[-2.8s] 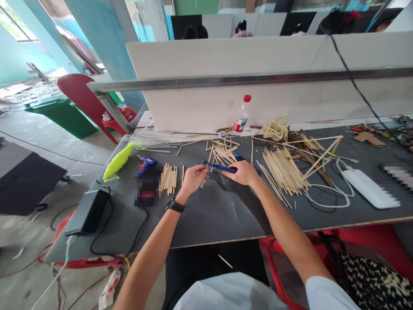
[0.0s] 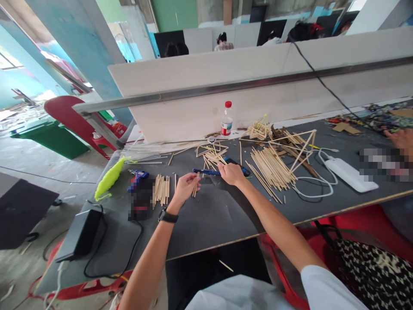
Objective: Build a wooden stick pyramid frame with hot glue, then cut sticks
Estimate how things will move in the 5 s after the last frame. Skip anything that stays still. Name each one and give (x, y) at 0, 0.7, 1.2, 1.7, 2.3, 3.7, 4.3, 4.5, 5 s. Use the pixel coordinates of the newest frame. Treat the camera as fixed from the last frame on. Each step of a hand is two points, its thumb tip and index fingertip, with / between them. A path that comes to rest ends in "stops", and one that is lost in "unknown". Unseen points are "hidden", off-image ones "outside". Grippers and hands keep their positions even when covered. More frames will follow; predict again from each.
blue cutting pliers: (210, 172) (219, 156) (239, 143) (261, 149) (260, 147) (221, 158) (214, 157) (212, 159) (218, 156)
short wooden stick: (194, 188) hidden hidden hidden (191, 172) (204, 188) (202, 188) (195, 186) (201, 191)
wooden stick: hidden hidden hidden hidden hidden (209, 177) (204, 178) (198, 174) (206, 181)
left hand: (202, 177)/(199, 177) (182, 161)/(184, 163) (189, 144)/(187, 146) (199, 156)/(196, 161) (195, 170)/(196, 177) (208, 183)/(209, 185) (207, 182)/(205, 185) (201, 180)/(199, 182) (207, 184)/(205, 186)
right hand: (218, 164)/(223, 175) (229, 153)/(228, 169) (239, 149)/(244, 155) (262, 160)/(266, 159) (260, 158)/(267, 159) (208, 167)/(215, 167) (208, 171)/(213, 171) (207, 173)/(210, 173) (205, 169)/(211, 170)

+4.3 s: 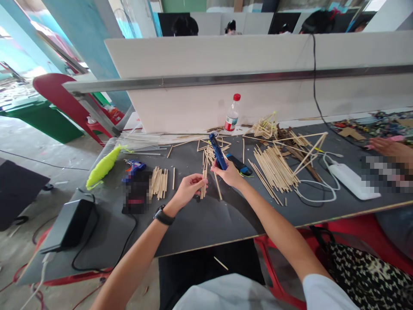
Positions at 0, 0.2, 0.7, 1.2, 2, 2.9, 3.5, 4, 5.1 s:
blue cutting pliers: (218, 153) (216, 155) (222, 152) (223, 152) (226, 151) (199, 198) (217, 152) (218, 152) (213, 157)
short wooden stick: (203, 185) (196, 182) (201, 188) (197, 185) (165, 166) (196, 183) (197, 181) (200, 184) (204, 186)
wooden stick: (206, 175) (199, 169) (208, 177) (210, 176) (209, 174) (203, 177) (215, 180) (211, 178) (206, 175)
left hand: (209, 179)/(206, 181) (203, 176)/(200, 178) (209, 181)/(206, 183) (205, 179)/(202, 181) (169, 168)/(171, 172) (201, 180)/(202, 182) (202, 177)/(203, 176) (205, 178)/(205, 176) (208, 181)/(210, 182)
right hand: (211, 168)/(215, 168) (209, 169)/(213, 170) (208, 165)/(214, 166) (207, 166)/(216, 167) (210, 162)/(218, 165) (205, 182)/(202, 183) (209, 163)/(210, 165) (212, 163)/(213, 163) (202, 172)/(205, 172)

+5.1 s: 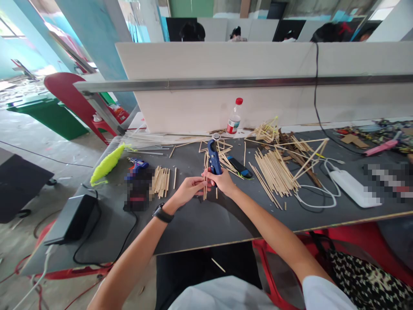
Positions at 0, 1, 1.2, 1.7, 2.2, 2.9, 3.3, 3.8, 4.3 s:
blue cutting pliers: (214, 158) (214, 165) (215, 165) (215, 169) (212, 172) stops
short wooden stick: (205, 187) (198, 183) (196, 181) (196, 183) (196, 184) stops
wooden stick: (206, 176) (199, 170) (196, 167) (198, 169) (199, 172) stops
left hand: (208, 181)/(211, 183) (203, 177)/(204, 176) (200, 176)/(201, 174) (200, 177)/(202, 175) (203, 179)/(203, 176) stops
right hand: (203, 173)/(206, 173) (213, 169)/(215, 168) (214, 171)/(217, 170) (214, 173)/(217, 171) (213, 178)/(215, 174) (212, 178)/(219, 179) (212, 177)/(220, 180) (215, 168)/(227, 181) (217, 167)/(225, 183)

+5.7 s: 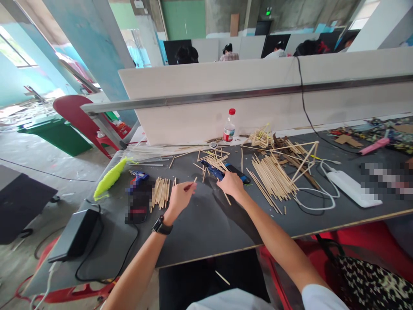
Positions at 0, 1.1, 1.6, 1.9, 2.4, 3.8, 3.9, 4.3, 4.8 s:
blue cutting pliers: (215, 171) (217, 169) (217, 169) (217, 163) (213, 176) (210, 182) stops
short wooden stick: (194, 182) (204, 195) (204, 196) (202, 193) (195, 190) (194, 195) stops
wooden stick: (225, 193) (204, 184) (203, 184) (202, 181) (196, 176) (198, 183) stops
left hand: (195, 183)/(196, 186) (207, 188)/(209, 190) (207, 188)/(208, 189) (205, 186)/(206, 187) (198, 183)/(199, 180) (200, 188)/(201, 186) stops
right hand: (218, 182)/(221, 179) (204, 180)/(211, 179) (204, 180)/(211, 179) (210, 175)/(212, 175) (213, 180)/(214, 176) (211, 187)/(216, 188) (211, 187)/(216, 188) (209, 186)/(216, 187) (211, 178)/(219, 189)

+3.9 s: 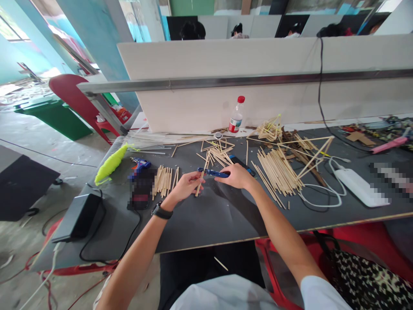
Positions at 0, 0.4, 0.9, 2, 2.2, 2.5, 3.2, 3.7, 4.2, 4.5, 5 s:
blue cutting pliers: (215, 173) (215, 173) (213, 172) (236, 155) (255, 153) (259, 155) (241, 145) (219, 155) (208, 176) (215, 164) (217, 164)
short wooden stick: (198, 185) (198, 185) (199, 184) (181, 165) (194, 170) (193, 171) (202, 178) (204, 185) (200, 180) (198, 178) (202, 186)
wooden stick: hidden hidden hidden hidden hidden hidden (228, 163) (208, 178) (201, 180) (206, 165) (208, 173)
left hand: (205, 179)/(205, 178) (205, 178)/(204, 178) (206, 178)/(205, 177) (181, 168)/(184, 173) (193, 173)/(195, 175) (194, 173)/(196, 175) (205, 173)/(207, 174) (209, 178)/(211, 181) (203, 178)/(202, 184) (202, 173)/(204, 175) (207, 177)/(210, 180)
right hand: (215, 178)/(220, 180) (213, 177)/(220, 179) (216, 169)/(223, 180) (236, 160)/(245, 161) (255, 163)/(261, 162) (262, 165)/(265, 162) (229, 154)/(229, 153) (212, 165)/(214, 166) (218, 178)/(208, 171) (212, 172)/(211, 168) (205, 176)/(209, 173)

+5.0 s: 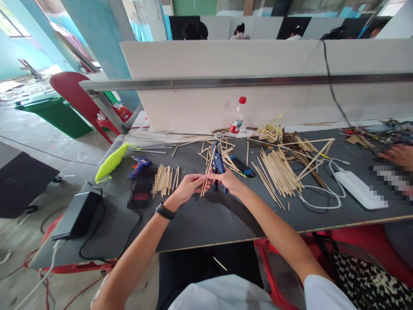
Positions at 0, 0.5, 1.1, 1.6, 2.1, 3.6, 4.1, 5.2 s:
blue cutting pliers: (218, 164) (223, 160) (222, 160) (220, 159) (216, 164) (214, 173) (211, 173) (215, 167)
short wooden stick: (203, 186) (203, 187) (204, 188) (199, 181) (197, 179) (197, 184) (196, 185) (189, 170)
wooden stick: (208, 173) (208, 176) (207, 177) (202, 168) (199, 166) (202, 172) (201, 174) hidden
left hand: (208, 177)/(211, 180) (210, 179)/(210, 180) (209, 179)/(211, 179) (204, 174)/(204, 173) (202, 172)/(201, 171) (205, 177)/(204, 175) (205, 178)/(203, 177) (193, 173)/(194, 173)
right hand: (206, 176)/(210, 173) (210, 168)/(214, 166) (208, 170)/(213, 168) (216, 166)/(219, 171) (216, 172)/(219, 175) (216, 178)/(223, 183) (214, 170)/(226, 185) (219, 167)/(226, 179)

